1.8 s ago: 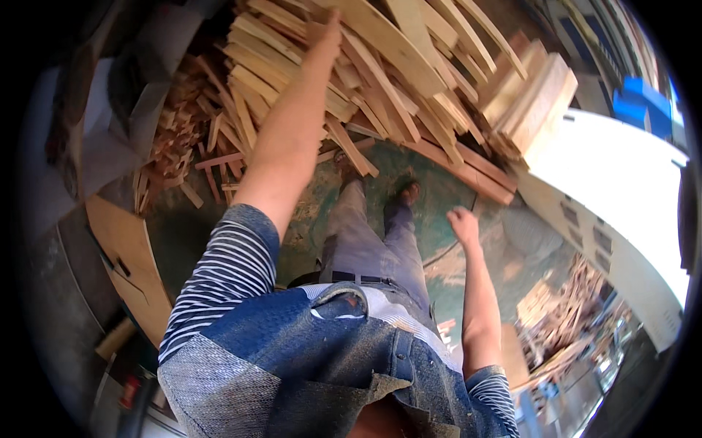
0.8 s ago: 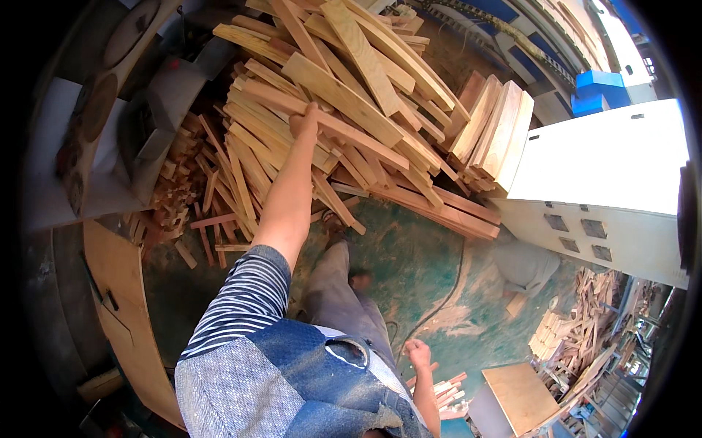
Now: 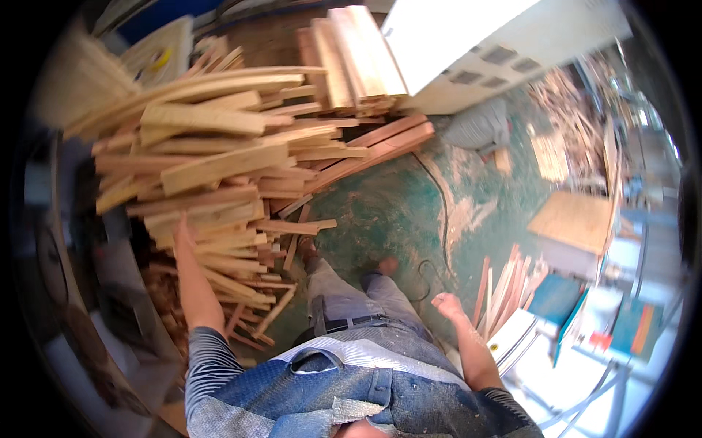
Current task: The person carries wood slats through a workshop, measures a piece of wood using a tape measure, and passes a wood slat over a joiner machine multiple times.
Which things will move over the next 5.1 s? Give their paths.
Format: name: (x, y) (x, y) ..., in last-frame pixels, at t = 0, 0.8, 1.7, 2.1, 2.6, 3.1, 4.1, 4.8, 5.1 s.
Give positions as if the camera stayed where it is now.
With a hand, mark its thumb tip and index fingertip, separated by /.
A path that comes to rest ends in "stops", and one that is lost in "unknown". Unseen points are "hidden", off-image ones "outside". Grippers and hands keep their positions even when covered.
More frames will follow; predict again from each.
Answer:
left hand: (183, 209)/(185, 215) (437, 242)/(424, 233) (522, 162)/(513, 158) (564, 174)/(559, 170) (562, 170)/(557, 167) (588, 139)/(587, 138) (587, 157)/(586, 156) stops
right hand: (432, 301)/(434, 300) (440, 329)/(437, 330) (523, 266)/(519, 270) (553, 243)/(550, 247) (587, 215)/(585, 217) (586, 199)/(584, 201) (618, 212)/(621, 212) (618, 220)/(621, 220) (620, 213)/(625, 214)

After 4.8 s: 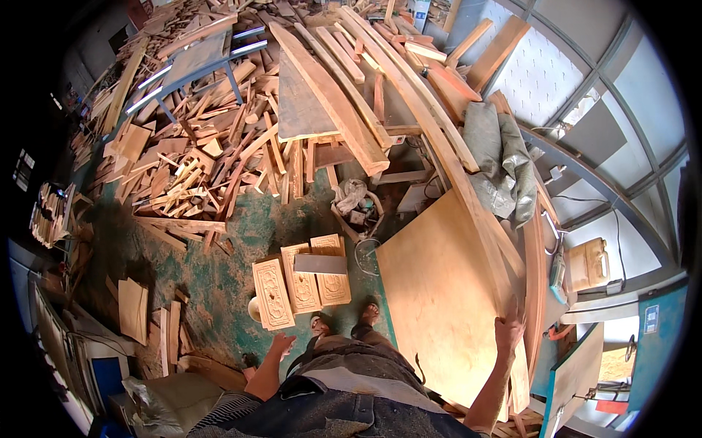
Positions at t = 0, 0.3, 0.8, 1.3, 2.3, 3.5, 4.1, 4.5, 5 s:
short reddish wood slat: (456, 80) (456, 80) (456, 80) (456, 80) (449, 53) (451, 71) (431, 76) hidden hidden
left hand: (295, 336)/(287, 333) (292, 329)/(287, 329) (287, 343)/(285, 344) (277, 358)/(276, 362) (344, 276)/(337, 280) (332, 282)/(323, 283) (335, 264)/(332, 271) (343, 288)/(342, 295) (374, 366)/(379, 372)
right hand: (503, 322)/(516, 298) (494, 304)/(513, 286) (431, 243)/(436, 232) (380, 125)/(385, 121) (446, 59)/(455, 63) (468, 87)/(472, 86) (443, 80)/(446, 78) (414, 79)/(412, 75) (352, 199)/(343, 194)

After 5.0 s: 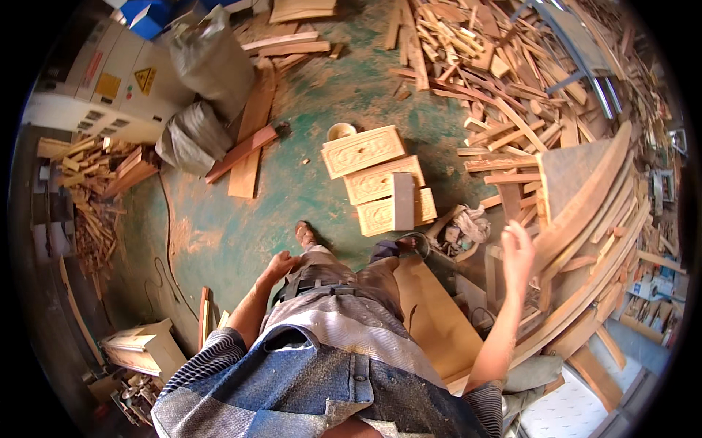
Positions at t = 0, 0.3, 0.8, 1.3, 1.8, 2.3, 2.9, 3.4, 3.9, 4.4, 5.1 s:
left hand: (299, 258)/(292, 263) (237, 270)/(235, 273) (232, 238)/(230, 240) (225, 106)/(221, 109) (246, 55)/(243, 58) outside (356, 2)/(352, 3) (446, 15)/(441, 16) (470, 24)/(460, 24) (496, 24)/(489, 24) (503, 28)/(497, 27)
right hand: (507, 234)/(511, 223) (366, 206)/(368, 195) (344, 259)/(350, 259) (352, 106)/(357, 108) (331, 143)/(335, 150) (355, 60)/(361, 69) (383, 93)/(384, 102) (528, 75)/(528, 79) (589, 110)/(597, 116) (588, 128)/(594, 136) (589, 131)/(594, 140)

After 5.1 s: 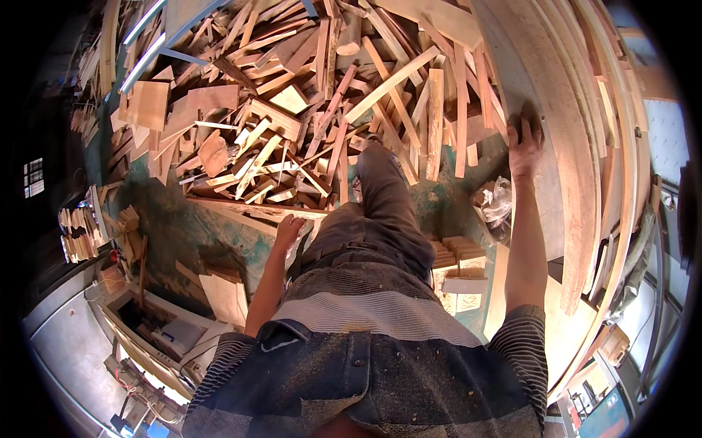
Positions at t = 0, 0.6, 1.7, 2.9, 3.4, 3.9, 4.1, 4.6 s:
left hand: (303, 219)/(301, 222) (299, 243)/(295, 248) (296, 241)/(291, 237) (315, 250)/(313, 248) (322, 262)/(318, 260) (303, 224)/(300, 226) (292, 196)/(291, 199) (277, 88)/(269, 92)
right hand: (511, 128)/(524, 115) (512, 133)/(525, 120) (503, 127)/(516, 114) (504, 139)/(517, 125) (515, 143)/(530, 132) (511, 132)/(523, 121) (511, 130)/(525, 117) (515, 117)/(530, 108)

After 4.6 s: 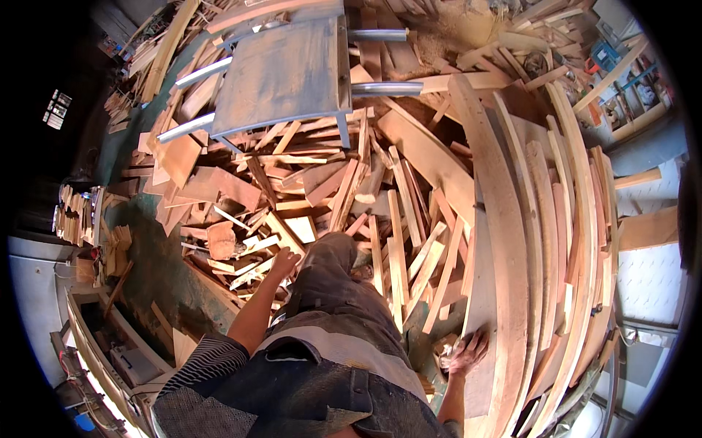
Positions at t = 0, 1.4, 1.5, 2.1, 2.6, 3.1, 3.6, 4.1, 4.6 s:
left hand: (300, 256)/(292, 250) (353, 39)/(338, 31) (354, 38)/(339, 30) (346, 37)/(330, 29) (344, 42)/(326, 34) stops
right hand: (464, 339)/(480, 330) (504, 125)/(508, 143) (504, 125)/(509, 142) (474, 99)/(494, 106) (480, 105)/(493, 110) (487, 89)/(496, 89) (413, 13)/(415, 9) (391, 27)/(390, 25) (388, 25)/(384, 22)

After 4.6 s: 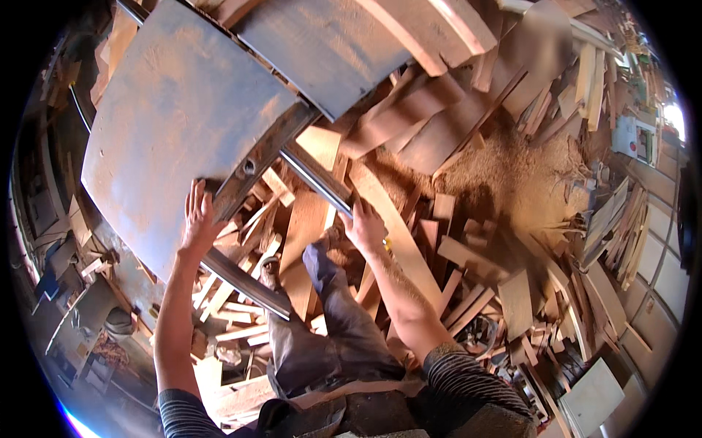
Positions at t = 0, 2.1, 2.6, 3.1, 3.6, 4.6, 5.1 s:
left hand: (223, 224)/(209, 195) (225, 214)/(204, 182) (370, 198)/(340, 187) (366, 199)/(339, 178) (361, 190)/(335, 171) (367, 201)/(342, 184) (374, 204)/(345, 183)
right hand: (344, 214)/(356, 194) (348, 206)/(360, 192) (448, 298)/(450, 298) (385, 311)/(385, 303) (408, 305)/(405, 301) (404, 306)/(403, 301) (401, 303)/(399, 298)

